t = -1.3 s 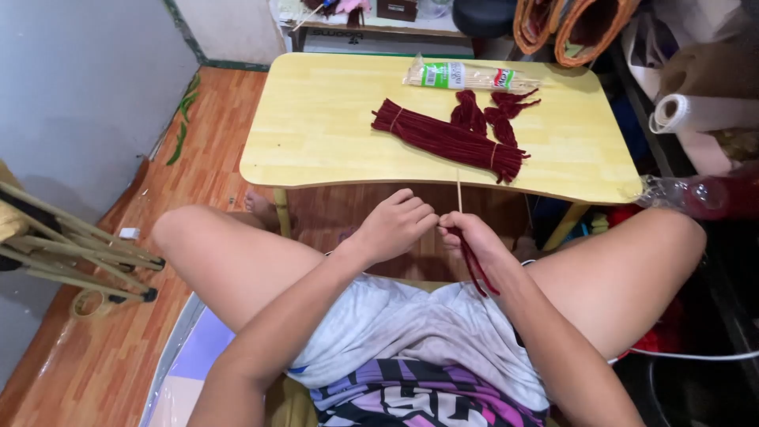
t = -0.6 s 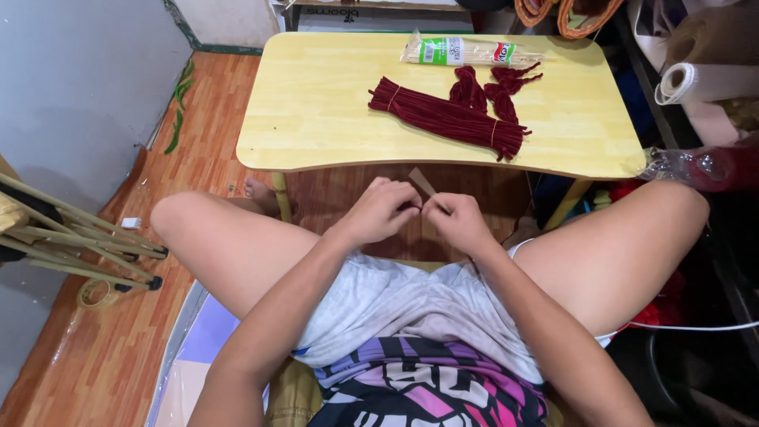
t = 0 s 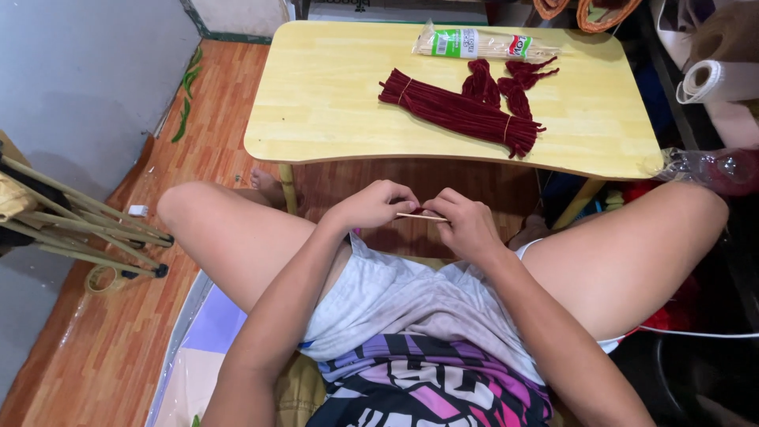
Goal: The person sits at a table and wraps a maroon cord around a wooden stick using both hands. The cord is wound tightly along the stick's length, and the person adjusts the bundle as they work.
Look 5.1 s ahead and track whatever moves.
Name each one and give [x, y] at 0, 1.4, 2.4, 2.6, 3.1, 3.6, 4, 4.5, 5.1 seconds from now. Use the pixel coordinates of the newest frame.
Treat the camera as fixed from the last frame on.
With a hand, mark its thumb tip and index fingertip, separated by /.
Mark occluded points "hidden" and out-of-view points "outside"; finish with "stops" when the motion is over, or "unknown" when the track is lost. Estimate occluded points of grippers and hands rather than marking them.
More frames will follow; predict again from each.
thin wooden stick: [423, 217] [426, 218] [437, 206] [447, 204] [439, 198] [419, 218] [402, 209] [419, 186] [438, 174]
maroon pipe cleaner cord: [420, 210] [421, 210] [423, 166] [423, 167] [419, 163] [391, 154] [389, 148] [381, 160] [381, 163]
left hand: [415, 207]/[416, 215] [422, 211]/[422, 210] [414, 178]/[415, 170] [413, 181]/[413, 171] [414, 177]/[413, 163] [392, 152]/[386, 146] [388, 143]/[385, 140] [371, 143]/[371, 147] [365, 145]/[366, 150]
right hand: [434, 214]/[426, 212] [426, 209]/[426, 211] [437, 192]/[439, 189] [446, 188]/[460, 163] [443, 188]/[444, 186] [426, 206]/[435, 212] [411, 211]/[420, 216] [430, 201]/[418, 198] [442, 196]/[429, 184]

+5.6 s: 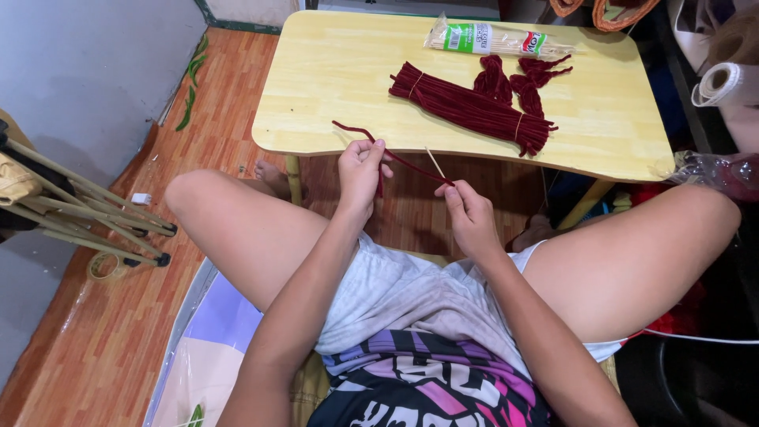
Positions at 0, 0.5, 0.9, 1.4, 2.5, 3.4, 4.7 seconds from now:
thin wooden stick: [441, 172] [444, 173] [439, 173] [435, 175] [426, 196] [498, 145] [480, 168]
maroon pipe cleaner cord: [395, 157] [396, 158] [396, 159] [395, 160] [401, 165] [441, 166] [432, 168]
left hand: [379, 140]/[379, 145] [384, 143]/[383, 148] [385, 145]/[383, 149] [383, 145]/[382, 149] [397, 151]/[395, 154] [437, 172]/[437, 165] [433, 173]/[432, 170]
right hand: [451, 192]/[436, 196] [455, 189]/[441, 193] [451, 196]/[436, 194] [447, 196]/[434, 197] [444, 207]/[425, 212] [507, 171]/[502, 173] [494, 183]/[484, 185]

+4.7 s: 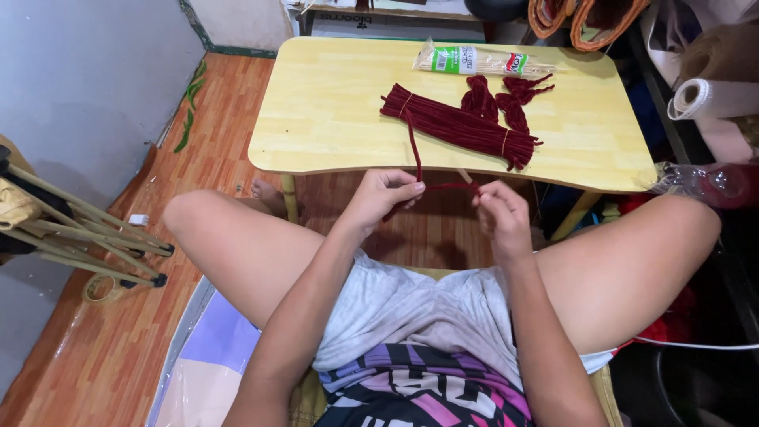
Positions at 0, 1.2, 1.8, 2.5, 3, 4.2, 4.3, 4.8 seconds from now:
thin wooden stick: [470, 181] [446, 212] [446, 186] [432, 190] stops
maroon pipe cleaner cord: [423, 183] [432, 202] [432, 176] [419, 180] stops
left hand: [425, 187]/[423, 185] [427, 213]/[428, 206] [431, 185]/[429, 178] [414, 177]/[417, 176] [418, 182]/[422, 178] [410, 173]/[415, 173] stops
right hand: [483, 195]/[474, 198] [461, 216]/[455, 221] [469, 202]/[463, 204] [450, 205]/[448, 200] [452, 205]/[447, 203] [445, 207]/[438, 207] [445, 206]/[436, 208] [451, 203]/[447, 198]

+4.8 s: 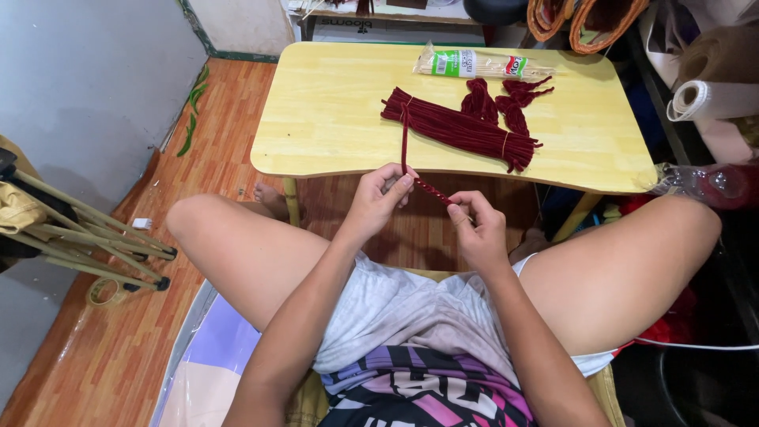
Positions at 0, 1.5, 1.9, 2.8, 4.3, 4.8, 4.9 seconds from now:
thin wooden stick: [433, 191] [432, 196] [439, 190] [433, 196] [433, 198] [425, 216] [424, 218]
maroon pipe cleaner cord: [421, 184] [433, 196] [439, 194] [435, 204] [436, 203] [425, 217] [426, 220]
left hand: [410, 176]/[416, 177] [443, 210]/[440, 212] [441, 201]/[440, 196] [436, 204]/[441, 201] [438, 213]/[434, 214] [424, 184]/[426, 193] [419, 183]/[421, 193]
right hand: [452, 206]/[447, 202] [448, 207]/[444, 204] [458, 203]/[454, 198] [448, 211]/[437, 217] [443, 206]/[436, 221] [426, 225]/[426, 219] [425, 228]/[427, 221]

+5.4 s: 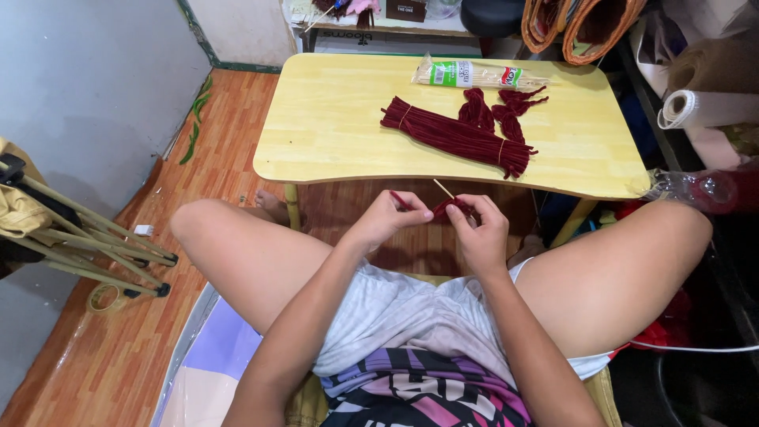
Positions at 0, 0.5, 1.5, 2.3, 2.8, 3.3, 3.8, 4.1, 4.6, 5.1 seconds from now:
thin wooden stick: [451, 196] [425, 231] [431, 222] [432, 226] [446, 207] [434, 231] [444, 210] [432, 231] [439, 219] [440, 213]
maroon pipe cleaner cord: [441, 210] [423, 232] [427, 226] [434, 233] [437, 214] [434, 240] [439, 221] [434, 241] [436, 227] [436, 229]
left hand: [432, 217]/[430, 214] [419, 210]/[418, 205] [419, 205]/[418, 199] [416, 208]/[416, 207] [422, 220]/[421, 220] [417, 216]/[414, 218] [419, 216]/[420, 219] [418, 213]/[419, 213] [419, 220]/[415, 223] [420, 201]/[422, 207]
right hand: [450, 207]/[453, 198] [427, 241]/[422, 228] [431, 230]/[431, 219] [438, 238]/[435, 226] [446, 219]/[448, 207] [437, 246]/[436, 236] [442, 222]/[442, 212] [435, 247]/[432, 239] [439, 233]/[440, 224] [441, 227]/[437, 222]

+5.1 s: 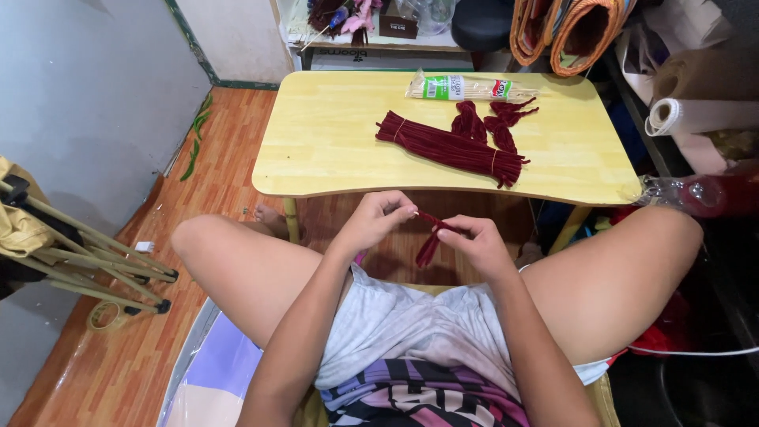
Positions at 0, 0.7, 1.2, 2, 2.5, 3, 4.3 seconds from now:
thin wooden stick: [435, 221] [430, 212] [433, 216] [432, 221] [429, 217] [422, 211] [428, 214]
maroon pipe cleaner cord: [432, 236] [429, 232] [424, 230] [421, 228] [419, 231] [414, 224] [429, 229]
left hand: [415, 209]/[417, 215] [412, 201]/[417, 205] [418, 205]/[420, 205] [422, 214]/[420, 217] [415, 210]/[415, 212] [405, 196]/[405, 194] [415, 221]/[413, 220]

